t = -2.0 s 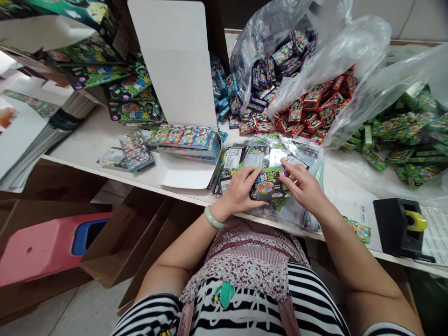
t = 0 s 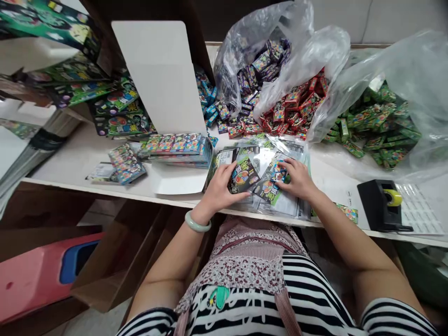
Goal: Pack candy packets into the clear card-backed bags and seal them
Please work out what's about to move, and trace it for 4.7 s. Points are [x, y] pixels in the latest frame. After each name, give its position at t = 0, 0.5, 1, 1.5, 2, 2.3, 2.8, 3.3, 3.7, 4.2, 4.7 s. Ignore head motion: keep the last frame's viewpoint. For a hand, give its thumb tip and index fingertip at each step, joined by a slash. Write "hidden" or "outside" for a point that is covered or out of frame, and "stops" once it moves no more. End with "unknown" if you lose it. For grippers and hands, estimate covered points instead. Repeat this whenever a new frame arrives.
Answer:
clear bag with black-green card: [242, 177] [255, 191] [270, 197] [263, 216] [259, 219] [257, 219] [254, 221] [254, 216] [259, 215] [263, 215] [256, 216]
blue candy packet: [280, 174] [280, 189] [281, 181] [267, 191] [262, 193] [259, 194] [255, 196] hidden hidden hidden hidden
left hand: [250, 195]/[239, 162] [259, 211]/[258, 173] [279, 206]/[268, 178] [256, 208]/[253, 184] [253, 191]/[252, 188] [256, 189]/[251, 190] [245, 200]/[248, 200] [252, 195]/[251, 193] [253, 193]/[250, 190] [260, 193]/[257, 192] [251, 191]/[253, 194]
right hand: [278, 183]/[279, 164] [279, 202]/[270, 182] [284, 190]/[282, 177] [277, 198]/[283, 190] [272, 194]/[273, 191] [262, 191]/[267, 190] [265, 202]/[264, 198] [289, 196]/[284, 186] [326, 178]/[323, 177] [321, 181]/[323, 181] [254, 188]/[261, 189]

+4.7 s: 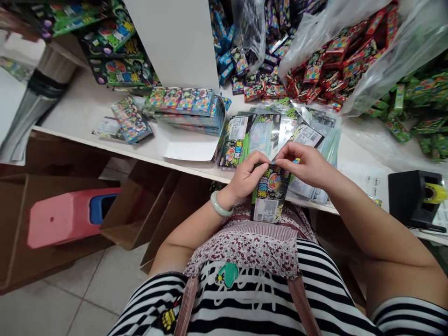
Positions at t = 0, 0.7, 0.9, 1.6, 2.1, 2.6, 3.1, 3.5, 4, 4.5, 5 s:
clear bag with black-green card: [270, 193] [271, 194] [231, 149] [174, 95] stops
clear bag with black-green card: [302, 140] [302, 140] [302, 140] [291, 158] [292, 158] [313, 147] [296, 154] [279, 170] [263, 157] [257, 156] [269, 188]
left hand: [268, 165]/[268, 169] [278, 180]/[273, 166] [218, 164]/[218, 145] [224, 133]/[219, 105] [276, 177]/[279, 154] [288, 150]/[296, 138] [275, 157]/[283, 141] [266, 159]/[275, 151] [247, 159]/[255, 153] [247, 146]/[255, 146] [256, 174]/[253, 146]
right hand: [271, 162]/[279, 164] [273, 163]/[277, 165] [293, 149]/[290, 147] [295, 139]/[292, 137] [287, 154]/[302, 124] [333, 121]/[340, 124] [312, 160]/[295, 156] [287, 170]/[279, 166] [287, 149]/[274, 145] [267, 165]/[270, 163] [276, 204]/[279, 190]

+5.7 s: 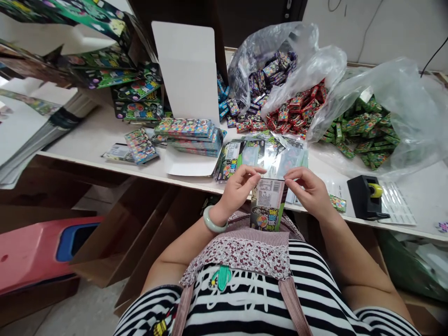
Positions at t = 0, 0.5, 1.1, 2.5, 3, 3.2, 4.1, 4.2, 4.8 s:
clear bag with black-green card: [268, 203] [271, 202] [266, 192] [277, 182] [278, 179] [274, 180] [265, 179] [253, 172] [260, 157]
green candy packet: hidden hidden hidden hidden hidden hidden hidden [346, 143] [316, 154]
left hand: [260, 176]/[258, 179] [271, 177]/[265, 175] [264, 169]/[259, 174] [272, 164]/[269, 164] [275, 164]/[273, 167] [273, 161]/[270, 166] [259, 155]/[256, 151] [245, 147]/[240, 143] [256, 158]/[252, 148]
right hand: [286, 180]/[286, 183] [283, 180]/[286, 180] [275, 170]/[278, 174] [316, 171]/[316, 172] [281, 156]/[284, 160] [273, 159]/[276, 162] [312, 147]/[308, 146] [342, 143]/[341, 141] [312, 161]/[318, 147]

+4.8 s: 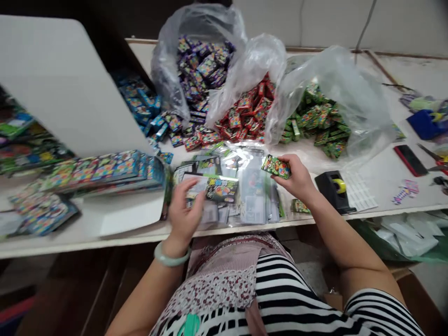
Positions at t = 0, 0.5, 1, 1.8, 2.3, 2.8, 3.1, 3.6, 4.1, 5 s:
clear bag with black-green card: [211, 189] [198, 196] [194, 192] [213, 187] [210, 198] [214, 194] [212, 191] [196, 189] [199, 195] [202, 200]
green candy packet: [276, 167] [226, 199] [216, 181] [246, 181] [239, 195] [233, 189] hidden hidden hidden hidden
red candy packet: hidden hidden hidden hidden hidden hidden hidden [260, 108] [256, 163] [244, 175]
left hand: [205, 193]/[198, 182] [219, 195]/[222, 191] [219, 193]/[220, 185] [213, 203]/[217, 171] [213, 216]/[211, 180] [215, 213]/[208, 180] [216, 208]/[204, 176] [204, 206]/[188, 175] [207, 213]/[192, 181] [211, 216]/[198, 184]
right hand: [273, 176]/[276, 160] [238, 208]/[229, 193] [235, 199]/[235, 177] [247, 193]/[246, 168] [246, 207]/[230, 183] [237, 202]/[225, 173] [233, 184]/[227, 163] [259, 111]/[260, 108] [253, 155]/[256, 151] [245, 188]/[237, 165]

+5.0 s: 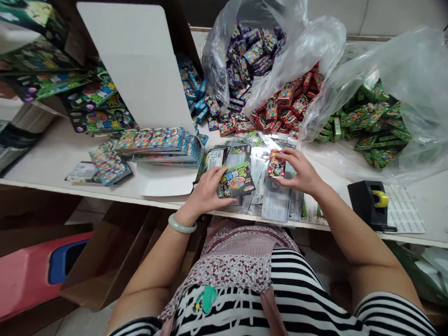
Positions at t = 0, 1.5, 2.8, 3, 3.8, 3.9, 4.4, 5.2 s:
clear bag with black-green card: [232, 181] [227, 176] [227, 176] [229, 177] [242, 191] [243, 191] [244, 188] [229, 181]
purple candy packet: hidden hidden [279, 170] [276, 167] [273, 188] [273, 187] [272, 184] hidden
left hand: [237, 198]/[231, 166] [234, 196]/[217, 159] [234, 193]/[221, 161] [237, 194]/[224, 162] [243, 207]/[243, 173] [242, 208]/[243, 174] [245, 208]/[242, 172] [236, 201]/[224, 165]
right hand: [275, 178]/[271, 154] [232, 111]/[230, 109] [284, 160]/[288, 159] [285, 168]/[291, 172] [274, 201]/[263, 182] [274, 199]/[262, 182] [271, 199]/[263, 178] [251, 153]/[244, 146]

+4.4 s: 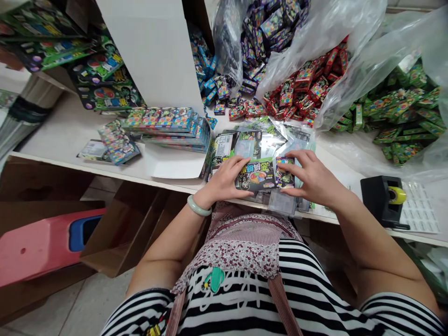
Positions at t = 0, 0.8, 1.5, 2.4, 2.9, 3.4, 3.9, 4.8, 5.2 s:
clear bag with black-green card: [253, 175] [239, 166] [214, 168] [238, 167] [250, 177] [253, 180] [257, 181] [265, 206] [264, 206]
blue candy packet: hidden hidden [216, 110] [291, 164] [288, 178] [284, 178] [277, 177] [265, 179] [267, 181]
left hand: [253, 195]/[252, 159] [245, 188]/[235, 149] [221, 193]/[205, 148] [243, 185]/[234, 150] [249, 196]/[249, 158] [254, 201]/[254, 164] [257, 201]/[253, 165] [260, 201]/[254, 175] [258, 195]/[255, 178]
right hand: [282, 188]/[274, 166] [265, 138]/[257, 131] [216, 114]/[217, 107] [290, 173]/[291, 155] [292, 198]/[286, 182] [286, 196]/[279, 181] [274, 201]/[267, 168] [276, 190]/[273, 181] [280, 184]/[279, 183]

